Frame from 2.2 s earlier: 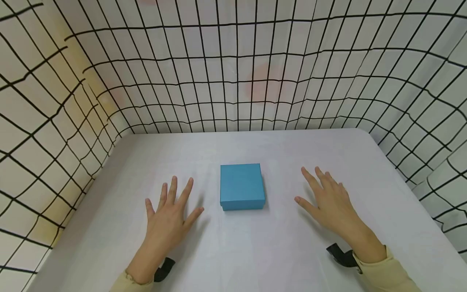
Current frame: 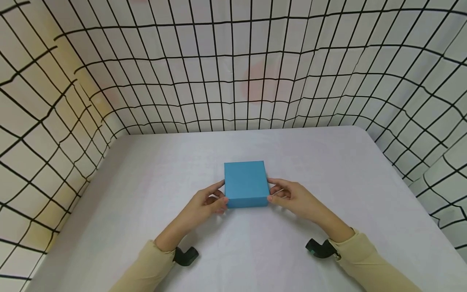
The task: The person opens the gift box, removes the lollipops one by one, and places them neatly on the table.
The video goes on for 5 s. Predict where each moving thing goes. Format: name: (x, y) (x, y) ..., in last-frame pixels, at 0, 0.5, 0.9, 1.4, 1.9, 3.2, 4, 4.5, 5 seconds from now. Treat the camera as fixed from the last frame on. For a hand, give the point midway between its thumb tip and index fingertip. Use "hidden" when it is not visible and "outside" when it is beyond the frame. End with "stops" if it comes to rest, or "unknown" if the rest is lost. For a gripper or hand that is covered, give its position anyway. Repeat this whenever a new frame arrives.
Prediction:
blue gift box lid: (246, 182) (247, 180) (247, 174) (236, 172) (217, 171) (184, 182) (178, 192) (179, 196) (179, 198)
left hand: (231, 189) (232, 188) (231, 184) (218, 182) (198, 180) (171, 197) (165, 205) stops
right hand: (269, 188) (271, 186) (271, 181) (263, 177) (247, 173) (211, 194) (204, 200) (203, 203) (202, 204)

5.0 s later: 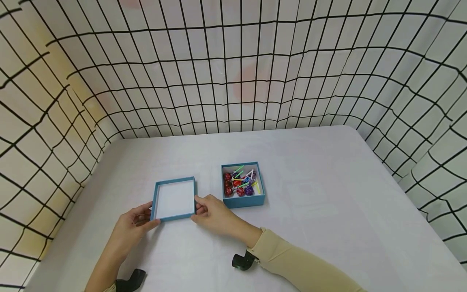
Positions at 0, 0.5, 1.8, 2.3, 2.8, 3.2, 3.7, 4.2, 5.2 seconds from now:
dark red lollipop with green stick: (228, 183) (228, 183) (228, 183) (228, 183) (228, 183) (228, 183) (228, 183) (229, 183) (246, 161)
left hand: (162, 210) (159, 208) (225, 191) stops
right hand: (197, 206) (201, 211) (253, 175) (253, 167) (248, 168) (245, 172) (245, 173) (245, 172) (267, 155)

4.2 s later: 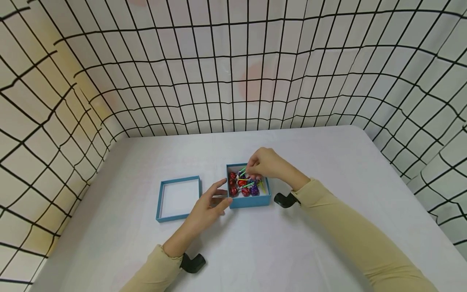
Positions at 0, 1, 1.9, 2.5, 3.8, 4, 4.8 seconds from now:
dark red lollipop with green stick: (234, 182) (251, 161) (278, 163) (283, 170) stops
right hand: (250, 172) (273, 155) (300, 160) (303, 168) stops

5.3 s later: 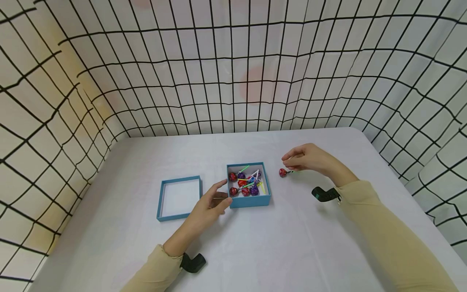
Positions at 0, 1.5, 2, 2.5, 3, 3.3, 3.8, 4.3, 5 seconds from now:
blue lollipop with yellow stick: (252, 180) hidden hidden hidden (251, 179) (250, 177) (249, 173) (249, 169) (260, 164)
right hand: (286, 161) (242, 177) (240, 180) (243, 176) (250, 168) (255, 166) (260, 163) (266, 163) (281, 160)

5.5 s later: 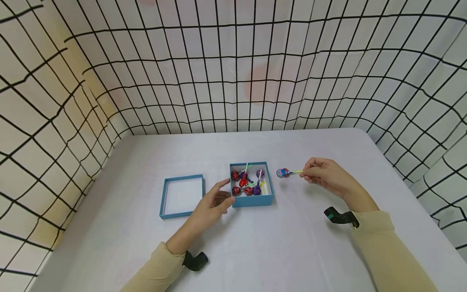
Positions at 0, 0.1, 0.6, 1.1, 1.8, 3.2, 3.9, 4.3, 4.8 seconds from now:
blue lollipop with yellow stick: (282, 173) (284, 175) (289, 179) stops
right hand: (307, 171) (309, 174) (312, 177) (312, 179) (310, 177) (309, 176) (296, 164) (277, 160) (259, 160)

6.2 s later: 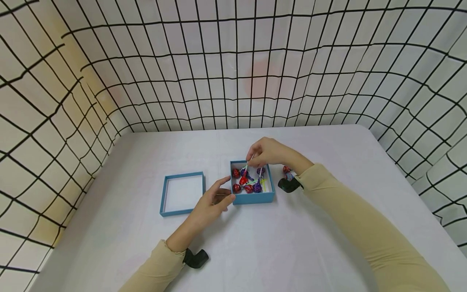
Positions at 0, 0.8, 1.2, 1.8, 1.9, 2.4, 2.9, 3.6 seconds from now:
bright red lollipop with white stick: (244, 180) (244, 181) (243, 180) (242, 175) (243, 174) (251, 169) (263, 167) (279, 170)
right hand: (251, 163) (252, 166) (253, 167) (256, 165) (257, 163) (269, 160) (284, 159) (302, 164)

